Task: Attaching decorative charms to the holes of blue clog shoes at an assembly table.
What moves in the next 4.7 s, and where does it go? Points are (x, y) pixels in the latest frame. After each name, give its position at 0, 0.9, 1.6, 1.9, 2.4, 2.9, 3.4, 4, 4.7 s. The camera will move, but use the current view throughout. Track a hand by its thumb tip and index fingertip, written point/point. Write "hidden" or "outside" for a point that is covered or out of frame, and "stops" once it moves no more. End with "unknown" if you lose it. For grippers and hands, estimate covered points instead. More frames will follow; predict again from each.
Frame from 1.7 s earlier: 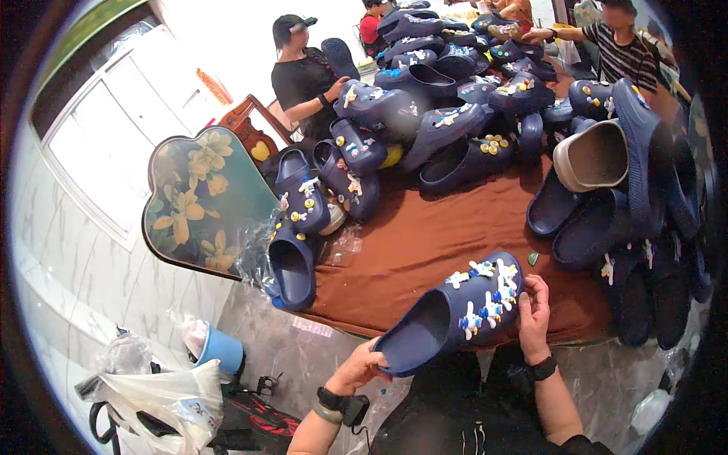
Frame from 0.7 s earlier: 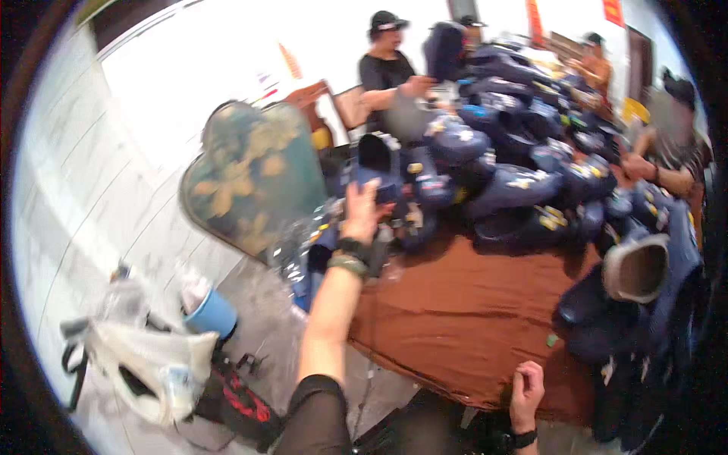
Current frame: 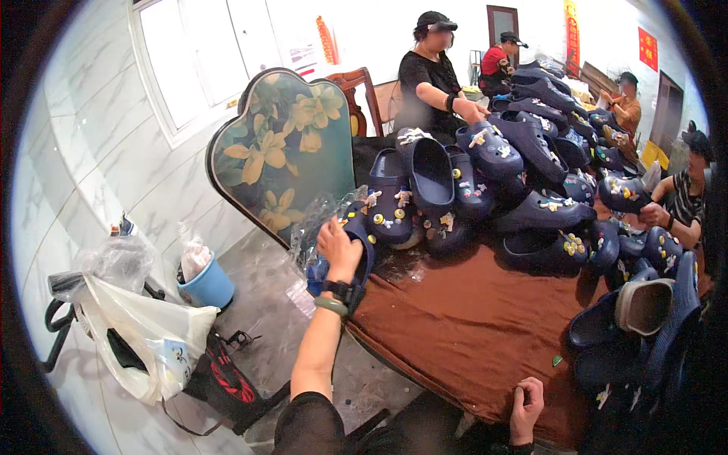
navy clog with white and blue charms: (428, 169) (428, 169) (428, 169) (428, 169) (428, 169) (391, 167) (384, 182) (387, 181) (547, 150)
navy clog with yellow charms: (355, 253) (318, 257) (482, 361) (477, 366) stops
navy clog with white figures and round yellow charms: (390, 199) (390, 199) (390, 199) (390, 199) (361, 201) (352, 206) stops
left hand: (356, 238)/(344, 217) (302, 250)/(302, 238) (466, 350)/(482, 334) (426, 261)/(393, 228) (353, 230)/(347, 200) (404, 191)/(378, 158) (372, 235)/(377, 207) (382, 227)/(371, 213) (552, 202)/(552, 194)
right hand: (521, 389)/(522, 390) (511, 388)/(514, 387) (533, 382)/(535, 376) (524, 389)/(529, 384) (518, 395)/(522, 394) (512, 400)/(518, 398) (505, 396)/(512, 393) (502, 393)/(509, 390) (495, 400)/(501, 397)

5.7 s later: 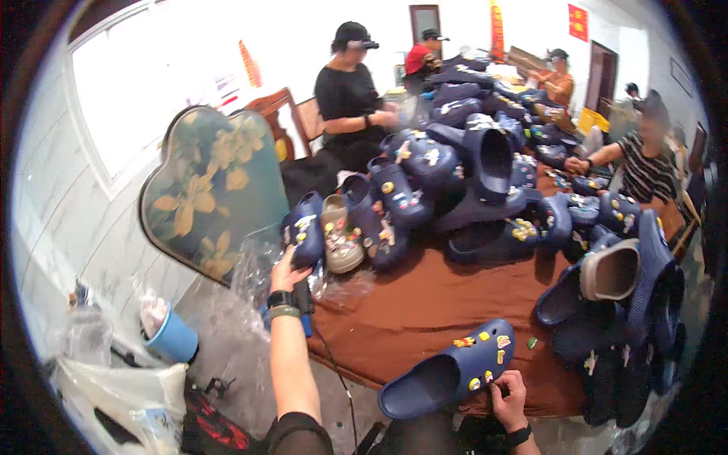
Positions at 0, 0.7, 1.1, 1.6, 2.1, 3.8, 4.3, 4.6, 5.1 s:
navy clog with white figures and round yellow charms: (304, 230) (343, 150) (450, 139) (448, 168) stops
clear plastic bag: (264, 271) (264, 271) (264, 271) (264, 271) (262, 293) (269, 233) (509, 329) (579, 431) outside
left hand: (292, 248)/(295, 248) (335, 187)/(338, 186) (456, 147)/(437, 148) (391, 219)/(380, 204) (234, 311)/(223, 301) (183, 204)/(180, 191) (461, 406)/(488, 391) (484, 428)/(508, 415) outside
right hand: (492, 389)/(497, 385) (489, 387)/(494, 384) (483, 392)/(487, 390) (488, 389)/(493, 385) (486, 388)/(491, 386) (496, 380)/(501, 380) (450, 392)/(477, 363) (510, 452)/(534, 430) outside/(560, 441)

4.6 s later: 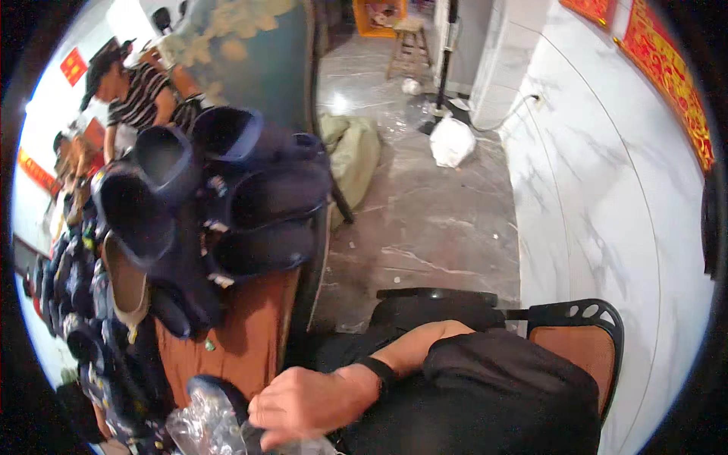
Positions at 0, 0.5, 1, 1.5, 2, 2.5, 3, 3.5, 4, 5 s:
clear plastic bag: (216, 430) (351, 295) (462, 176) hidden hidden hidden hidden hidden hidden (439, 266)
left hand: outside (336, 404)/(327, 378) (270, 428)/(256, 404) outside outside outside outside outside outside outside
right hand: (278, 442)/(256, 412) (352, 301)/(330, 296) (491, 184)/(486, 184) (403, 157)/(400, 149) (345, 216)/(347, 192) (344, 253)/(340, 238) (360, 256)/(356, 248) (354, 265)/(347, 259) (355, 272)/(351, 273) (328, 329)/(321, 331)

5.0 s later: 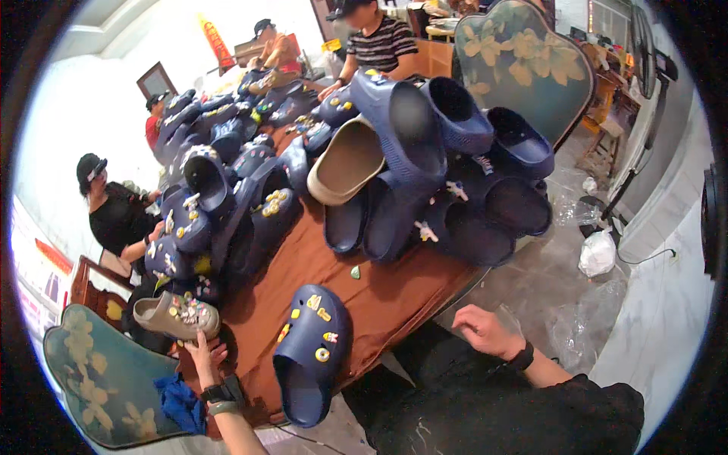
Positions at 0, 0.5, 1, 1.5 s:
left hand: (196, 330)/(186, 336) (288, 384)/(263, 361) (337, 369)/(304, 350) (322, 368)/(282, 347)
right hand: (460, 329)/(455, 327) (434, 321)/(428, 316) (341, 301)/(331, 287) (341, 338)/(334, 314)

